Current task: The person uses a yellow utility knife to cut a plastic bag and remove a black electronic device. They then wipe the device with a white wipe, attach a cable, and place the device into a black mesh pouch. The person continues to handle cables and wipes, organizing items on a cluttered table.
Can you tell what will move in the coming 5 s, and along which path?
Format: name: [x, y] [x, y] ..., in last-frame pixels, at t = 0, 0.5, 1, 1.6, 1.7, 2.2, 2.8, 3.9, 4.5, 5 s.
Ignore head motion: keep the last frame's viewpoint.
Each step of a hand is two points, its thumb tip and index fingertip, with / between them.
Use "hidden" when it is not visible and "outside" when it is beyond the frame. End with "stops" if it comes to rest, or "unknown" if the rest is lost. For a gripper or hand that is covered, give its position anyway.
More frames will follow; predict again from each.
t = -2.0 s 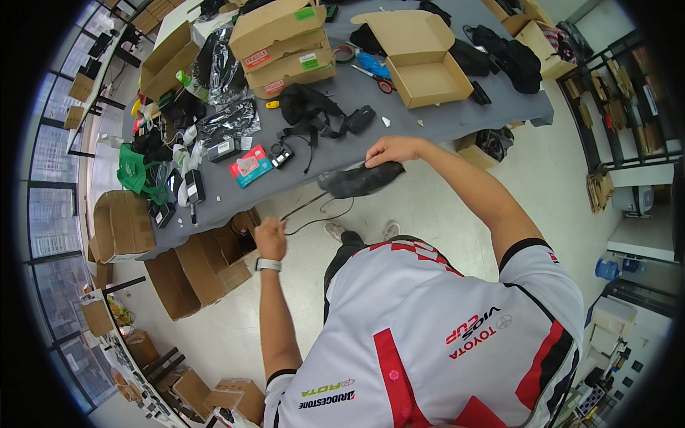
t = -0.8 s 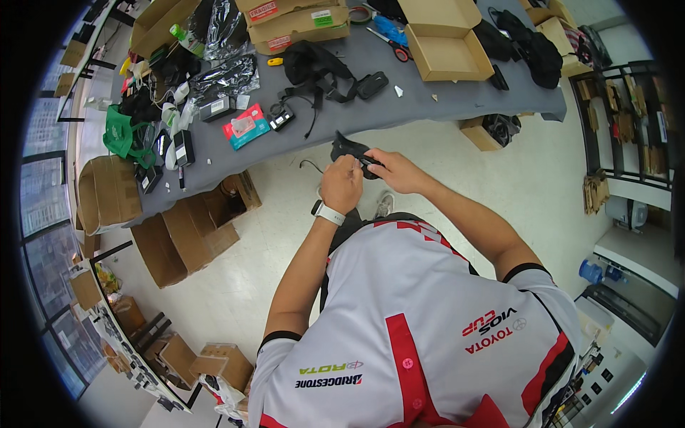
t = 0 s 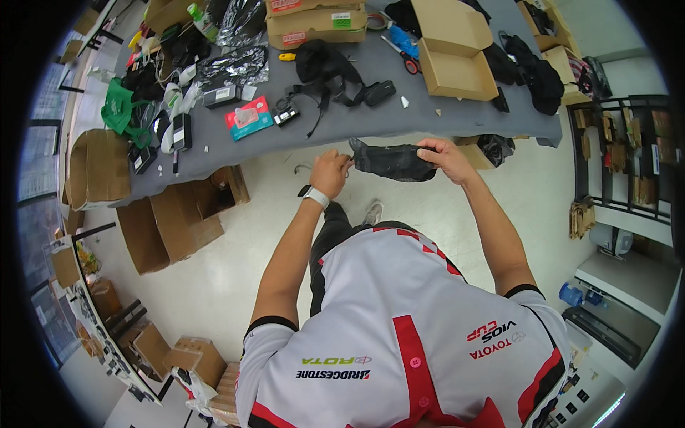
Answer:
black mesh pouch: [394, 162] [414, 151] [365, 137] [378, 154] [375, 123] [406, 119] [409, 122] [390, 126] [459, 49] outside
long black cable: [303, 167] [344, 139] [336, 133] [309, 124] [321, 129] [340, 128] [365, 121] [361, 135] [325, 97] [343, 89]
left hand: [347, 165]/[346, 157] [321, 150]/[319, 150] [325, 140]/[323, 140] [276, 126]/[274, 134] [283, 131]/[279, 138] [309, 137]/[303, 145] [364, 121]/[356, 120] [339, 157]/[342, 152] [315, 109]/[311, 113] [349, 99]/[345, 105]
right hand: [419, 150]/[414, 153] [441, 166]/[439, 159] [352, 144]/[361, 122] [350, 143]/[360, 132] [359, 142]/[369, 131] [386, 117]/[395, 103] [391, 118]/[390, 112] [375, 118]/[387, 117] [483, 54]/[481, 62] outside

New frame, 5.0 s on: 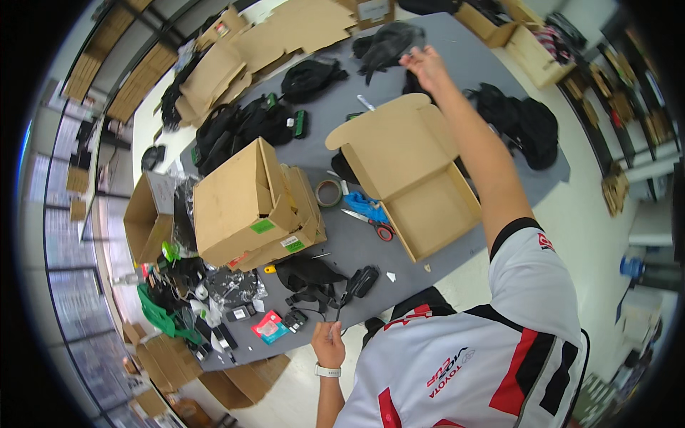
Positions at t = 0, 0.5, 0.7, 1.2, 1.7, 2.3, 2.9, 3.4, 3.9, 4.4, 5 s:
long black cable: [330, 310] [338, 286] [349, 293] [348, 312] [358, 327] [353, 321] [355, 315] [360, 334] [360, 332] [359, 315] [357, 317]
white wipe: hidden [338, 304] [346, 305] [333, 318] [347, 327] [356, 322] [348, 311] [360, 339] [359, 349] [362, 328] [366, 332]
left hand: [338, 322]/[337, 325] [343, 296]/[349, 303] [351, 299]/[352, 307] [331, 320]/[332, 307] [352, 336]/[349, 334] [353, 322]/[356, 325] [353, 320]/[346, 311] [358, 337]/[354, 338] [351, 338]/[352, 337] [356, 328]/[358, 319] [359, 327]/[352, 330]
right hand: [415, 47]/[419, 44] [361, 159]/[360, 157] [357, 275]/[348, 270] [360, 307]/[360, 308] [359, 328]/[361, 329] [358, 329]/[355, 324] [359, 317]/[358, 313] [363, 337]/[363, 331] [368, 330]/[365, 322] [363, 320]/[363, 313] [366, 320]/[364, 309]

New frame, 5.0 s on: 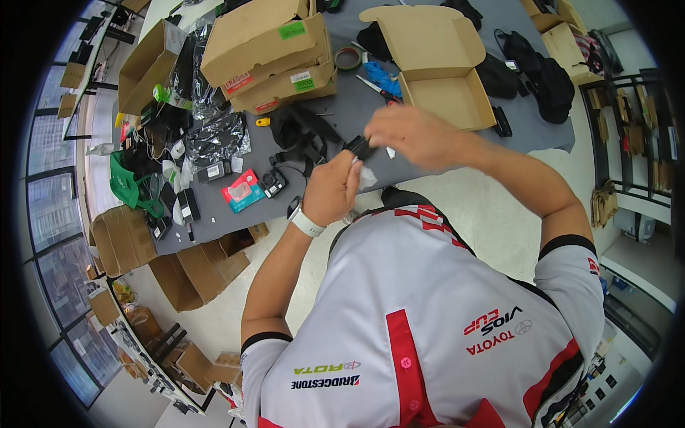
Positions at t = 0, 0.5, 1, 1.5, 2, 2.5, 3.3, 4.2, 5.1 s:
long black cable: [363, 146] [383, 115] [333, 182] [359, 139] [376, 107] [372, 145] [377, 112] [351, 158] [426, 104]
white wipe: [365, 175] [314, 208] [332, 201] [316, 217] [305, 195] [365, 176] [303, 210] [317, 173] [340, 154]
left hand: [358, 166]/[349, 171] [314, 200]/[305, 209] [329, 189]/[327, 199] [308, 207]/[306, 216] [295, 191]/[306, 185] [361, 161]/[357, 171] [297, 196]/[306, 209] [303, 158]/[324, 170] [342, 164]/[340, 147]
right hand: [378, 140]/[375, 133] [461, 48]/[458, 43] [346, 185]/[343, 179] [429, 79]/[415, 74] [478, 62]/[475, 71] [390, 138]/[394, 132] [480, 59]/[479, 56] [345, 172]/[353, 177] [348, 143]/[360, 161]

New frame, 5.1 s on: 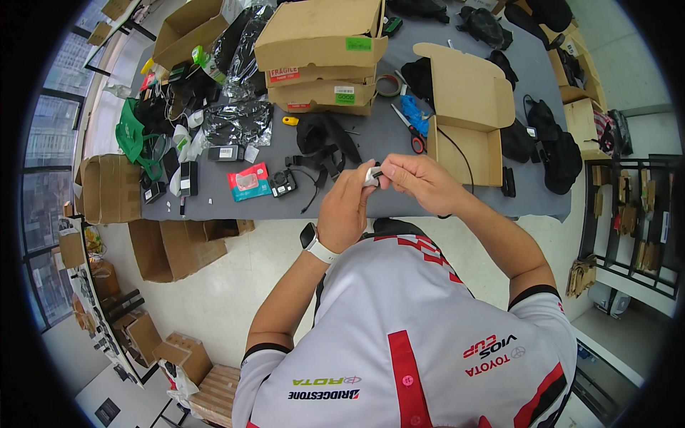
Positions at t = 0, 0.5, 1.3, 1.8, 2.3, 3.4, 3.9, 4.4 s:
long black cable: [462, 155] [464, 150] [415, 157] [431, 136] [475, 156] [442, 159] [446, 157] [466, 156]
white wipe: [371, 177] [371, 183] [334, 217] [291, 223] [287, 214] [332, 217] [333, 225] [356, 202]
left hand: [370, 187]/[373, 170] [358, 176]/[374, 178] [335, 210]/[335, 208] [288, 219]/[287, 218] [281, 208]/[292, 211] [324, 221]/[310, 190] [333, 227]/[329, 217] [334, 220]/[332, 207]
right hand: [386, 170]/[389, 189] [383, 175]/[386, 180] [458, 139]/[457, 134] [559, 78]/[559, 77] [539, 106]/[543, 103] [339, 221]/[329, 206] [344, 225]/[335, 215] [365, 202]/[349, 195]

